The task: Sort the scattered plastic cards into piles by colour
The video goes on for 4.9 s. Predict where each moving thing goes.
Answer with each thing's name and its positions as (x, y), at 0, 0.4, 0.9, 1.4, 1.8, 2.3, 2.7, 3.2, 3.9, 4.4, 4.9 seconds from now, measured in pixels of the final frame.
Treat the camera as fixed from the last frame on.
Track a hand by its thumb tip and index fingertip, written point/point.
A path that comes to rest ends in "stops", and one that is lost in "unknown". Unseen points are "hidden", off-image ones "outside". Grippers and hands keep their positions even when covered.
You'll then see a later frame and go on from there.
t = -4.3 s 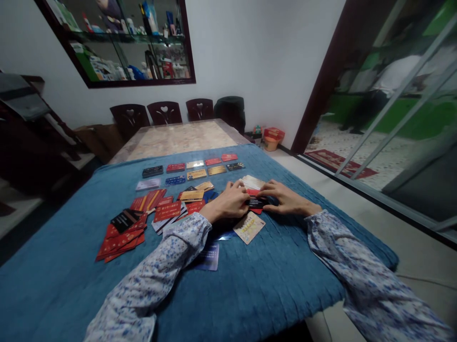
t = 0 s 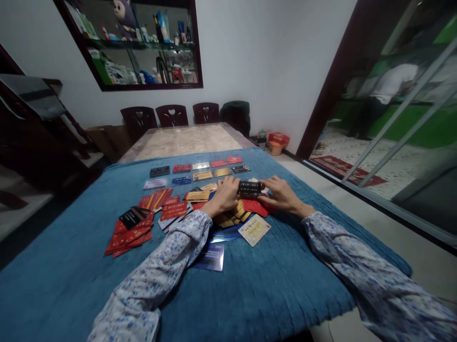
black card with white lettering: (249, 189) (242, 190) (222, 191) (200, 190) (184, 189) (170, 183) (162, 179) (158, 174) (161, 172) stops
left hand: (236, 196)/(240, 187) (229, 198)/(232, 190) (209, 199)/(212, 192) (188, 200)/(191, 193) (175, 199)/(178, 192) (161, 194)/(164, 189) (155, 189)/(158, 184) (151, 182)/(154, 178) (153, 180)/(156, 177) stops
right hand: (259, 196)/(255, 185) (252, 197)/(248, 187) (232, 198)/(229, 187) (210, 195)/(208, 186) (197, 193)/(195, 185) (184, 188)/(183, 182) (176, 184)/(176, 178) (171, 177)/(171, 174) (171, 176)/(171, 172) (171, 177)/(167, 172) (172, 178)/(166, 172)

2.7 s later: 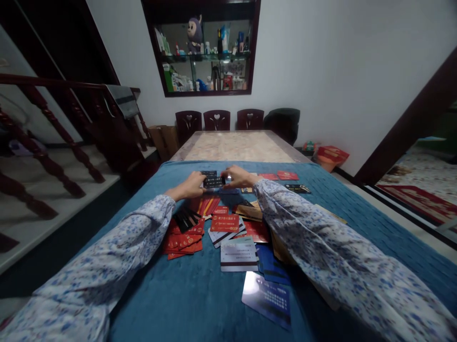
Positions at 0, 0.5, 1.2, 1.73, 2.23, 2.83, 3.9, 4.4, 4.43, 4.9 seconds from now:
black card with white lettering: (213, 181) (208, 175) stops
left hand: (204, 190)/(206, 185) (199, 182)/(202, 178) (199, 179)/(202, 176) (199, 180)/(202, 179) (200, 181)/(204, 179) (201, 182)/(205, 174) (194, 195)/(200, 190) (204, 206)/(210, 207) (205, 208)/(210, 208) unknown
right hand: (223, 188)/(223, 182) (218, 180)/(218, 176) (216, 178)/(216, 174) (216, 179)/(212, 173) (217, 180)/(211, 173) (218, 181)/(210, 170) (220, 191)/(215, 187) (225, 204)/(221, 201) (226, 206)/(221, 202) (229, 226)/(225, 214)

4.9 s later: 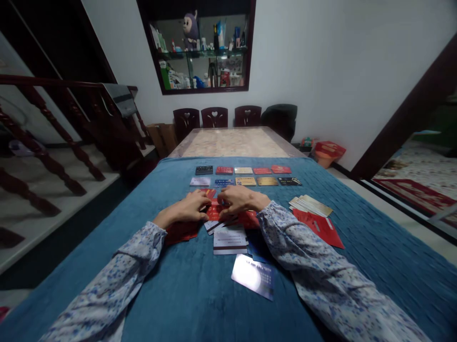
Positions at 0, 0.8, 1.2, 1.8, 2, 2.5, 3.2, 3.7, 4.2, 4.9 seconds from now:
red card with gold lettering: (216, 212) (217, 213) (218, 211) (220, 208) (220, 207) (220, 205) (222, 200) (234, 198) (248, 192) (259, 178)
right hand: (223, 216)/(219, 206) (228, 222)/(222, 208) (228, 220)/(221, 207) (232, 217)/(227, 204) (231, 216)/(227, 204) (233, 214)/(232, 204) (234, 206)/(234, 199) (245, 203)/(244, 196) (258, 200)/(259, 195) (269, 184)/(268, 181)

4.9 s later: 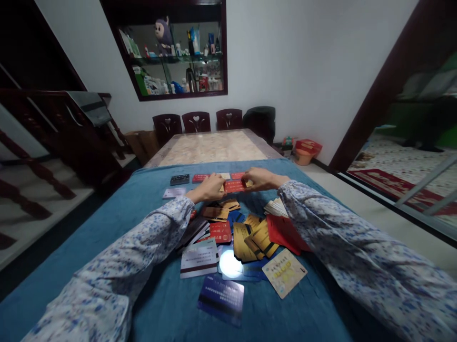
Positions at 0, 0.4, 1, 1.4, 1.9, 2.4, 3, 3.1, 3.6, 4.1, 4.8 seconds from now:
red card with gold lettering: (235, 185) (238, 178) stops
left hand: (225, 194)/(224, 189) (229, 185)/(229, 181) (232, 180)/(231, 178) (232, 180)/(232, 179) (232, 180)/(231, 180) (232, 181)/(231, 180) (232, 180)/(232, 180) (233, 180)/(232, 180) (230, 179)/(232, 178) (219, 186)/(222, 186) (190, 217)/(195, 216)
right hand: (245, 191)/(245, 187) (247, 182)/(246, 179) (246, 181)/(245, 174) (247, 180)/(246, 174) (248, 180)/(247, 177) (249, 178)/(246, 177) (246, 175)/(244, 172) (246, 175)/(244, 173) (247, 176)/(244, 174) (238, 176)/(235, 179) (214, 205)/(209, 207)

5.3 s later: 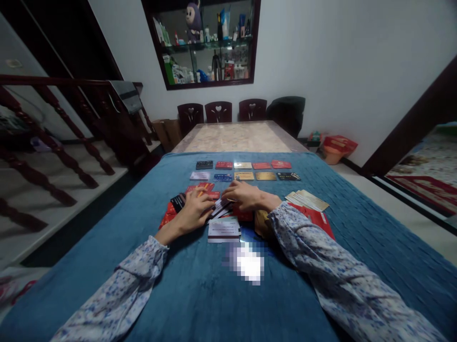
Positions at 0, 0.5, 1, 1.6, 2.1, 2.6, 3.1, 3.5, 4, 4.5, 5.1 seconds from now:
lavender card with magnetic stripe: (218, 207) (218, 208) (217, 207) (217, 204) (216, 202) (215, 200) (214, 200) (215, 199) (214, 197) stops
left hand: (212, 210)/(217, 210) (211, 212)/(216, 210) (211, 215)/(214, 211) (208, 212)/(215, 209) (203, 204)/(210, 203) (200, 200)/(208, 197) (200, 205)/(209, 196) (201, 206)/(208, 194) stops
right hand: (235, 206)/(220, 204) (231, 209)/(223, 208) (228, 209)/(220, 205) (225, 205)/(225, 206) (220, 195)/(223, 199) (220, 192)/(217, 192) (225, 197)/(216, 192) (225, 202)/(216, 190) (225, 200)/(217, 187) (226, 200)/(219, 188) (226, 202)/(221, 191)

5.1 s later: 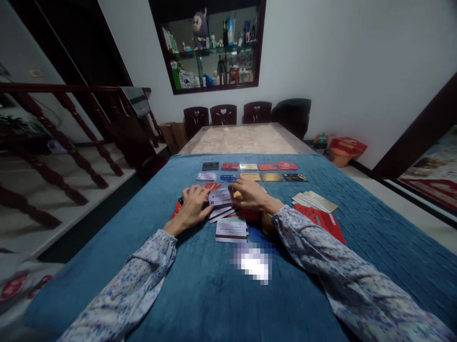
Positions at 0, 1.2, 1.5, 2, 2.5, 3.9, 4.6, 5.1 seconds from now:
lavender card with magnetic stripe: (221, 196) (207, 180) (207, 177) stops
left hand: (211, 205)/(213, 193) (197, 189)/(202, 183) (197, 186)/(202, 180) (198, 182)/(202, 178) (198, 182)/(203, 178) (193, 180)/(197, 174) (192, 201)/(190, 204) (200, 208)/(198, 203)
right hand: (233, 202)/(228, 191) (216, 189)/(218, 184) (215, 186)/(217, 180) (215, 182)/(217, 178) (215, 182)/(217, 178) (216, 180)/(216, 176) (207, 199)/(204, 195) (205, 201)/(201, 199)

